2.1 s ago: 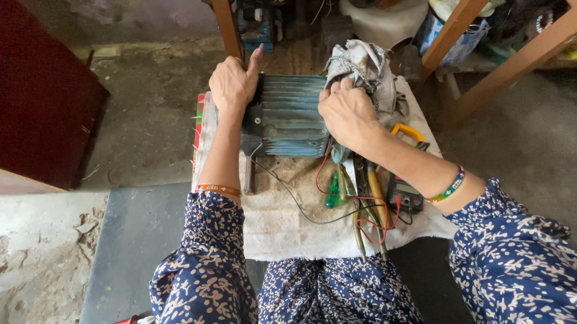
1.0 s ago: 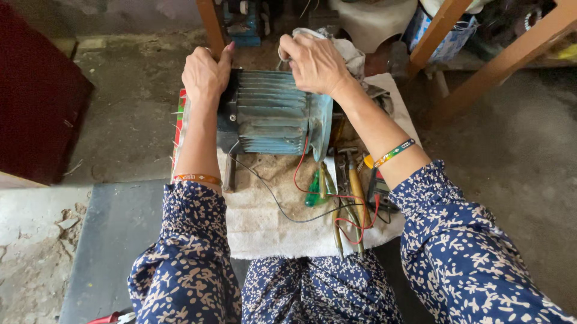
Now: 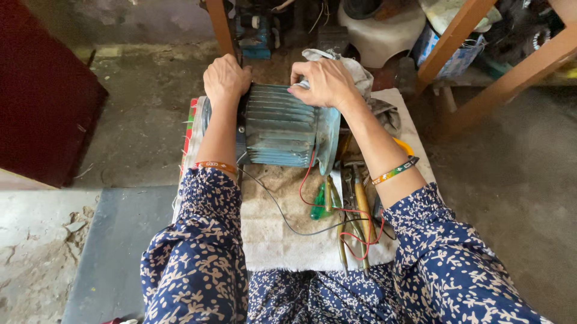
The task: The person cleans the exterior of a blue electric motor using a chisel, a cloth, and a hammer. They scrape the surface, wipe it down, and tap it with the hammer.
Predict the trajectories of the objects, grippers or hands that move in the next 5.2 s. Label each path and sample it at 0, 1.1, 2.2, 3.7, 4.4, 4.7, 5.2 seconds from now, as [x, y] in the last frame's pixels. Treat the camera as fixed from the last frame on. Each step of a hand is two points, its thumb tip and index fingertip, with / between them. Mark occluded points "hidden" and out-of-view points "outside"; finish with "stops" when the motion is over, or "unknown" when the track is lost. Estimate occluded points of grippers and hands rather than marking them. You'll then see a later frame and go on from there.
grey-white cleaning cloth: [353, 74] [354, 74] [342, 81] [395, 66] [345, 89] stops
right hand: [292, 90]/[298, 82] [291, 83]/[299, 73] [318, 128]/[314, 124] [435, 7]/[448, 20] [310, 147]/[324, 125] [292, 160]/[303, 96] [282, 137]/[302, 76]

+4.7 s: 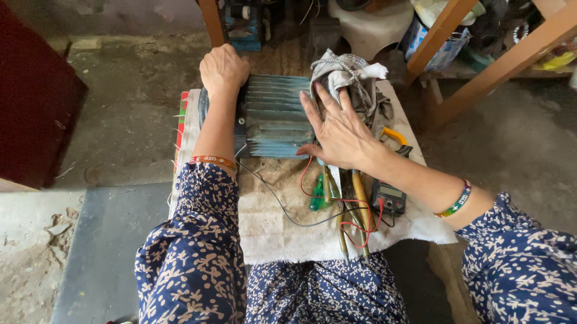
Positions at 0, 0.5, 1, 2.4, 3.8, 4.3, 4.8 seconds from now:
grey-white cleaning cloth: [348, 79] [349, 78] [359, 87] [362, 75] [372, 60] [389, 114] [399, 116]
small wooden-handled hammer: [358, 187] [358, 187] [358, 187] [358, 187] [358, 187] [358, 187] [368, 197]
right hand: [292, 150]/[303, 85] [281, 127]/[301, 65] [287, 150]/[314, 88] [360, 35]/[363, 21] [405, 48]/[409, 35] [401, 122]/[417, 107] [354, 190]/[360, 185]

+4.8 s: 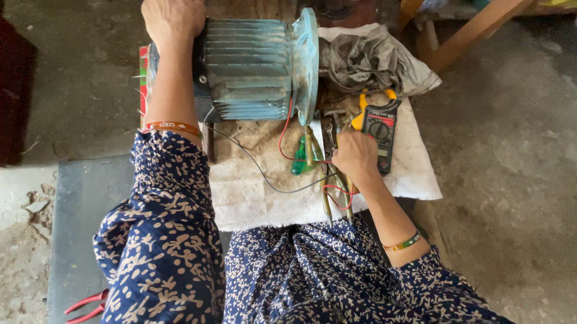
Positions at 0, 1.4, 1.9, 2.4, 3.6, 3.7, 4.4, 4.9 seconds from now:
small wooden-handled hammer: [342, 153] [338, 96] [333, 98] [341, 101] [323, 141] [326, 140] [338, 90] [325, 63]
right hand: [337, 146]/[344, 140] [336, 84]/[336, 85] [331, 83]/[333, 83] [341, 86]/[346, 83] [330, 115]/[330, 114] [330, 115]/[331, 114] [340, 70]/[345, 66] [335, 40]/[333, 37]

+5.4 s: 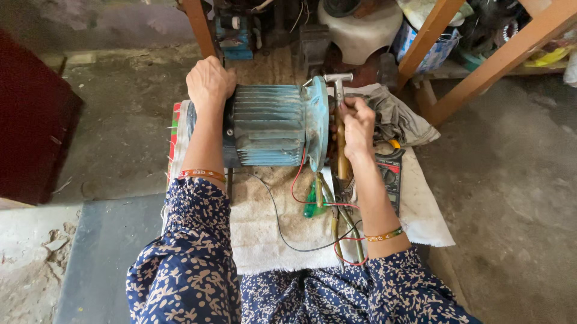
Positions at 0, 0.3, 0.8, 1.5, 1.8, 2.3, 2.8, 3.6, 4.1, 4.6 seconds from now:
small wooden-handled hammer: [341, 125] [347, 131] [357, 174] [361, 191] [348, 205] [320, 205] [302, 213] [309, 205] [311, 198] [308, 220]
right hand: [344, 103]/[341, 103] [345, 110]/[343, 109] [361, 156]/[353, 156] [349, 181]/[353, 168] [317, 188]/[334, 190] [300, 179]/[308, 187] [290, 188]/[297, 197] [298, 180]/[298, 189] [297, 178]/[295, 187] [295, 196]/[299, 205]

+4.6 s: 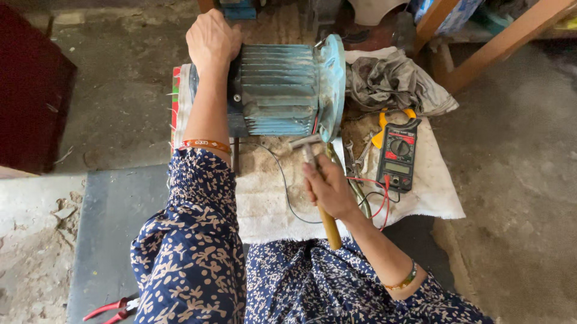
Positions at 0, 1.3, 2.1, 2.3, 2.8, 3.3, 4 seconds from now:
small wooden-handled hammer: [319, 191] [332, 186] [324, 181] [324, 184] [333, 184] [325, 183] [299, 135]
left hand: [239, 26]/[218, 25] [240, 26]/[220, 30] [239, 26]/[218, 21] [237, 25]/[217, 19] [298, 140]/[282, 137] [339, 195]/[324, 182] [312, 149]/[289, 122]
right hand: [306, 166]/[309, 175] [316, 175]/[313, 175] [312, 185]/[303, 175] [311, 189]/[300, 176] [319, 180]/[303, 166] [326, 168]/[311, 157] [331, 157]/[314, 158]

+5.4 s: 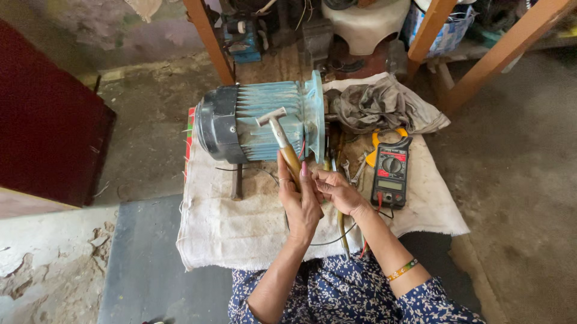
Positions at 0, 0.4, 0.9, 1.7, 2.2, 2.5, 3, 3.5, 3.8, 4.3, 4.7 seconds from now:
small wooden-handled hammer: [291, 162] [312, 170] [312, 175] [307, 195] [309, 198] [314, 195] [308, 198] [315, 188] [316, 190] [307, 200] [306, 205]
left hand: [306, 170]/[284, 152] [321, 180]/[302, 159] [318, 193]/[283, 173] [247, 76]/[230, 82] stops
right hand: [318, 183]/[311, 184] [320, 182]/[308, 181] [318, 192]/[300, 184] [303, 191]/[295, 196] [305, 196]/[303, 203] [309, 189]/[306, 198] [305, 195]/[303, 201] [312, 185]/[306, 193] [313, 187]/[306, 194] [306, 195]/[302, 202] [303, 203]/[301, 209]

